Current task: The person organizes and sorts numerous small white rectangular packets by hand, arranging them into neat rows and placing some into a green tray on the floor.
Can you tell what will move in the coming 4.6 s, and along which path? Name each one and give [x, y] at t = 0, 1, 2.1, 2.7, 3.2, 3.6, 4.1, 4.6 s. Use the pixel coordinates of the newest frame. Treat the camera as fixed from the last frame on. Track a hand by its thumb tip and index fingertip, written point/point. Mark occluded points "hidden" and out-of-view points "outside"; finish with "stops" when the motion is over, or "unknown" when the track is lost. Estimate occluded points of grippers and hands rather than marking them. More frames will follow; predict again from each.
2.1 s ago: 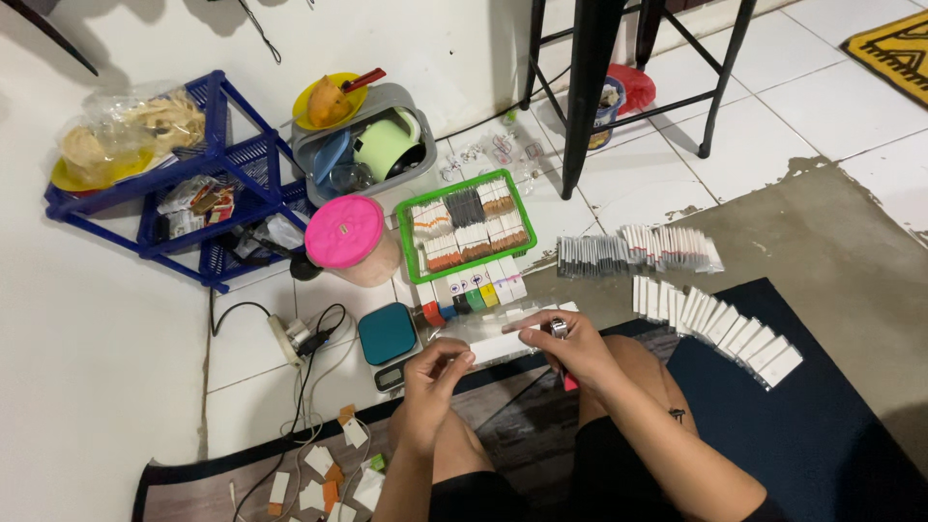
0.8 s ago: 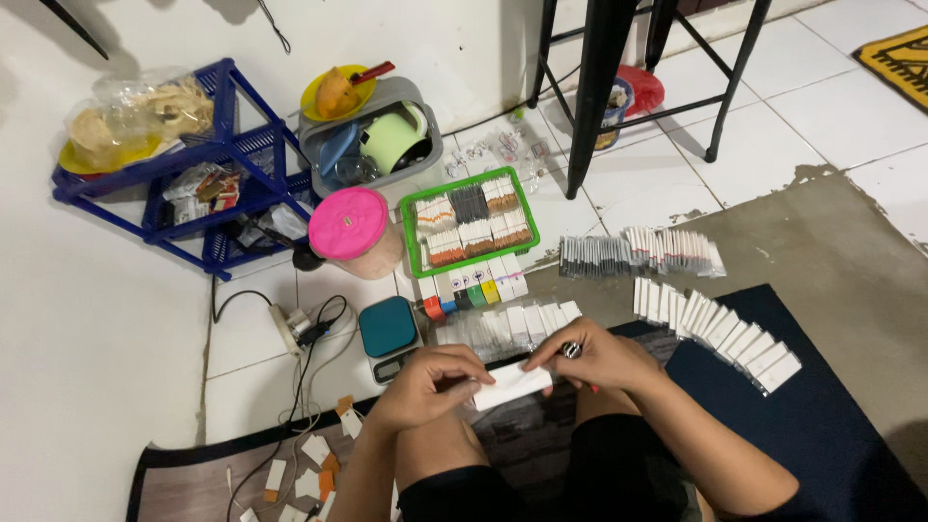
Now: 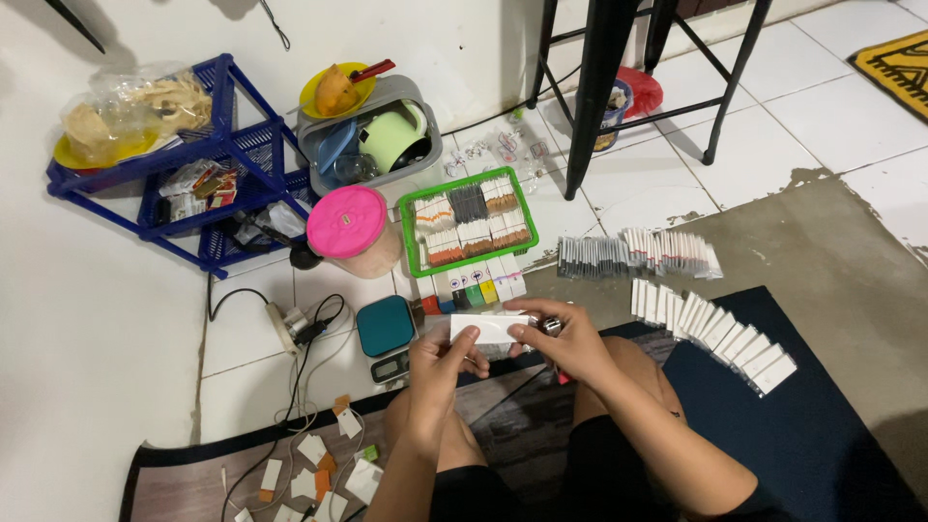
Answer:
white packet in clear wrap: [489, 329] [483, 325] [477, 318] [489, 345] [501, 364] [506, 373] [500, 351] [493, 352]
small red and metal stapler: [554, 339] [542, 349] [586, 337] [569, 344] [541, 322] [551, 329] [546, 318] [546, 320]
left hand: [475, 326]/[472, 343] [455, 321]/[460, 333] [449, 303]/[450, 303] [484, 323]/[477, 318] [496, 330]/[489, 321] [495, 337]/[489, 346] [467, 321]/[472, 315] [491, 333]/[492, 322]
right hand: [513, 330]/[509, 305] [502, 335]/[500, 322] [561, 325]/[559, 320] [541, 334]/[540, 340] [496, 327]/[495, 318] [507, 333]/[507, 337] [503, 321]/[512, 313] [504, 318]/[508, 313]

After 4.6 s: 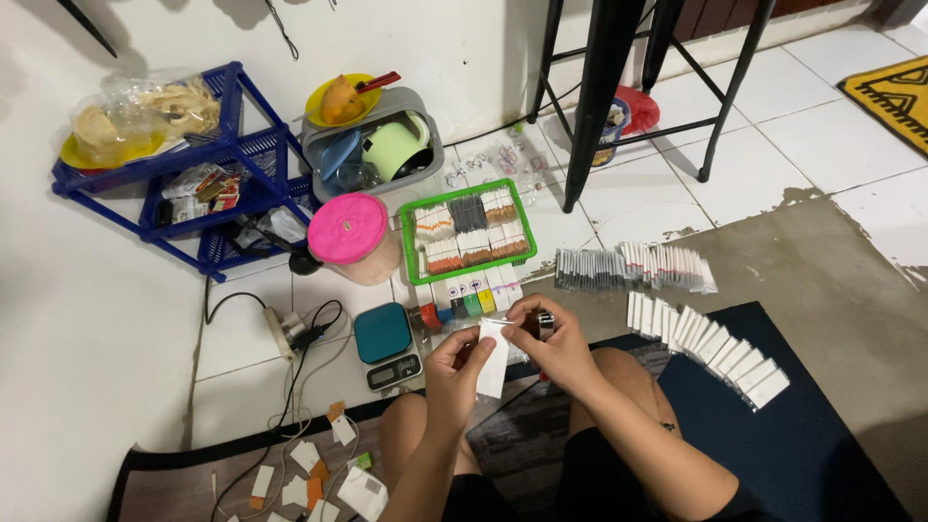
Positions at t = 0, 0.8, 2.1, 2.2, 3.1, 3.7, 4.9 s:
white packet in clear wrap: [492, 360] [497, 346] [490, 352] [492, 353] [488, 352] [482, 348] [471, 348]
right hand: [504, 326]/[508, 322] [552, 290]/[547, 303] [542, 279]/[534, 312] [542, 278]/[536, 313] [543, 280]/[539, 305] [554, 281]/[548, 303] [560, 282]/[556, 305]

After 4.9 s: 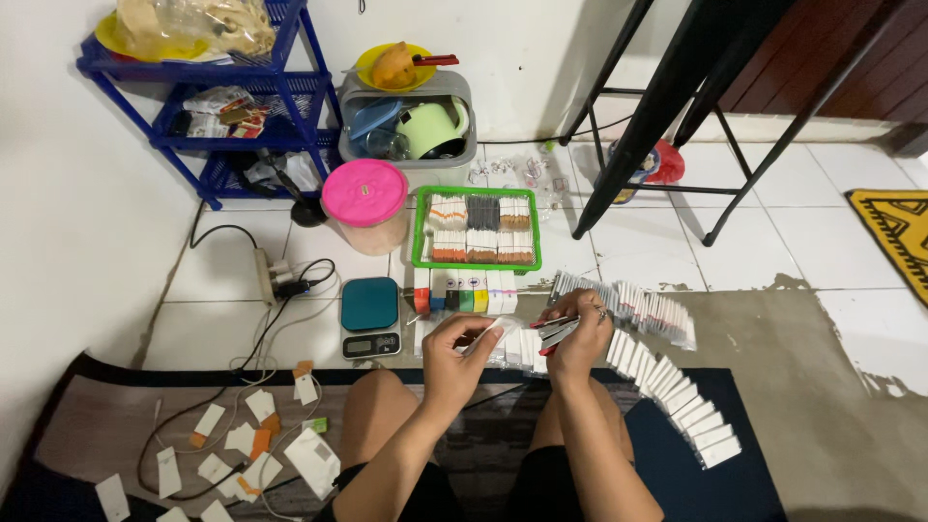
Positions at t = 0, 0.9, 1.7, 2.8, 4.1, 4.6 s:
white packet in clear wrap: [487, 335] [490, 339] [629, 373] [741, 458] stops
small red and metal stapler: [560, 328] [533, 349] [631, 415] hidden hidden hidden
left hand: [500, 327]/[495, 323] [487, 317]/[485, 309] [393, 388]/[398, 371] [400, 389]/[399, 375] stops
right hand: [584, 295]/[573, 317] [527, 303]/[512, 306] [628, 376]/[631, 384] [729, 464]/[740, 470] [533, 380]/[534, 371] [530, 381]/[532, 370]

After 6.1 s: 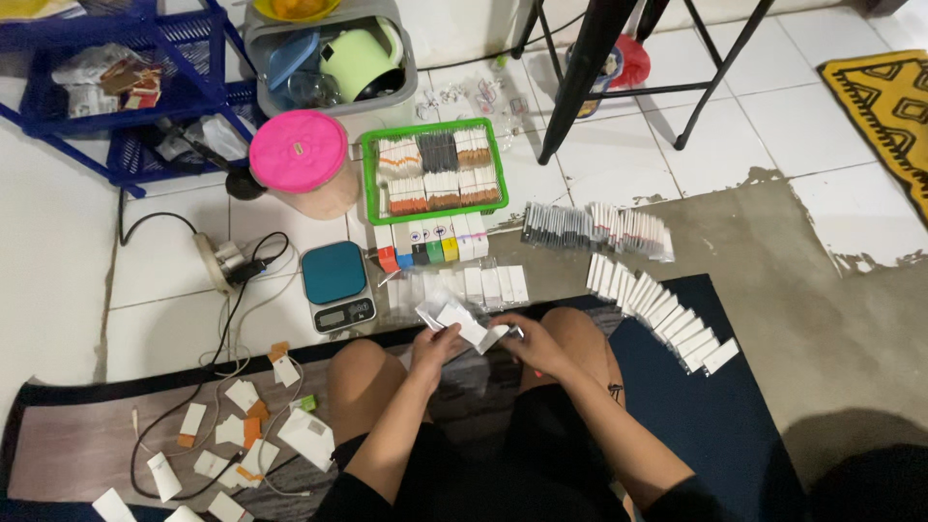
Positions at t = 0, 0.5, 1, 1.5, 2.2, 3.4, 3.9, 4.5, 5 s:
small red and metal stapler: [515, 332] [521, 318] [503, 333] [510, 329] [518, 328] [524, 330] [536, 341] [525, 317] [515, 327]
white packet in clear wrap: [463, 322] [490, 316] [478, 351] [463, 336] [469, 330] [468, 336] [468, 354] [456, 313] [456, 310]
clear plastic sleeve: [435, 312] [435, 329] [469, 325] [457, 319] [460, 310] hidden hidden hidden hidden
left hand: [461, 322]/[455, 324] [450, 329]/[441, 330] [470, 336]/[470, 326] [445, 322]/[443, 319] [438, 328]/[443, 328] [451, 332]/[447, 322] [451, 357]/[459, 351] [446, 314]/[422, 280] [472, 308]/[468, 326]
right hand: [499, 341]/[488, 320] [496, 322]/[505, 314] [483, 350]/[485, 338] [475, 326]/[479, 320] [483, 316]/[486, 317] [489, 322]/[484, 315] [507, 344]/[499, 345] [479, 318]/[484, 305] [475, 325]/[476, 312]

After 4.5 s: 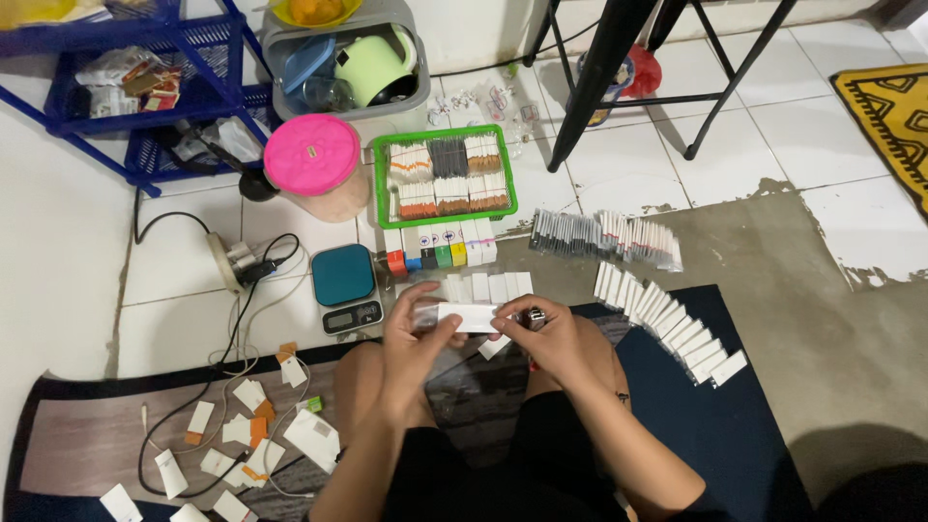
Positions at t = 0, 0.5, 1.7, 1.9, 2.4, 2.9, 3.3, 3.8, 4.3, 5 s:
small red and metal stapler: [534, 323] [523, 333] [514, 351] [536, 350] [529, 320] [537, 332] [527, 321] [532, 322] [529, 319] [522, 318]
white packet in clear wrap: [467, 318] [468, 314] [469, 316] [464, 311] [485, 351] [482, 364] [476, 350] [466, 339] [476, 342] [489, 341]
left hand: [456, 318]/[432, 284] [482, 313]/[477, 331] [436, 300]/[438, 310] [443, 299]/[443, 300] [485, 326]/[484, 317] [485, 335]/[485, 341] [444, 310]/[453, 300] [464, 315]/[460, 319] [495, 331]/[489, 335] [502, 333]/[494, 325]
right hand: [488, 323]/[494, 310] [484, 330]/[485, 317] [483, 332]/[483, 316] [513, 326]/[515, 295] [483, 318]/[483, 310] [499, 324]/[495, 328] [487, 318]/[497, 307] [514, 290]/[505, 273] [573, 274]/[547, 302] [551, 263]/[540, 295]

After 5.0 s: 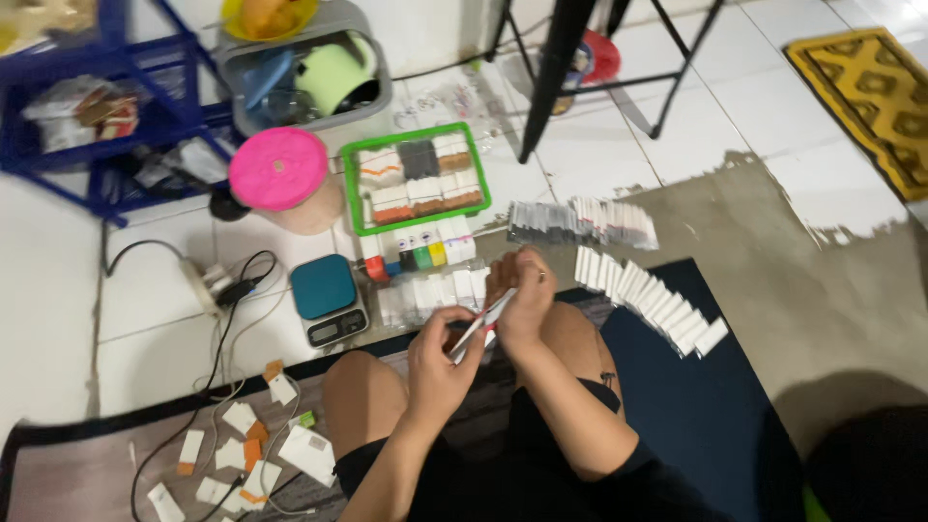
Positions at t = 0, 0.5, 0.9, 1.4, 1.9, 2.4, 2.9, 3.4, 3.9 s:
small red and metal stapler: [500, 309] [547, 332] [662, 352] [718, 359] [672, 317] [647, 288] [649, 279] [649, 289] [650, 290]
white packet in clear wrap: [468, 335] [501, 315] [648, 316] [713, 342] [670, 300] hidden hidden hidden hidden
row of wrapped white packets: [647, 296] [647, 296] [647, 296] [647, 296] [627, 280] [605, 274] [612, 262] [616, 266] [615, 274]
left hand: [480, 326]/[472, 318] [501, 314]/[484, 290] [538, 321]/[519, 298] [461, 358]/[450, 346] [489, 352]/[473, 333] [565, 289]/[552, 284] [600, 283]/[582, 266] [624, 291]/[626, 269] [519, 273]/[520, 274]
right hand: [522, 251]/[516, 284] [508, 318]/[510, 305] [652, 328]/[655, 324] [703, 344]/[720, 349] [662, 306]/[674, 307] [633, 281]/[643, 274] [632, 273]/[647, 265] [640, 281]/[649, 272] [642, 282]/[649, 273]

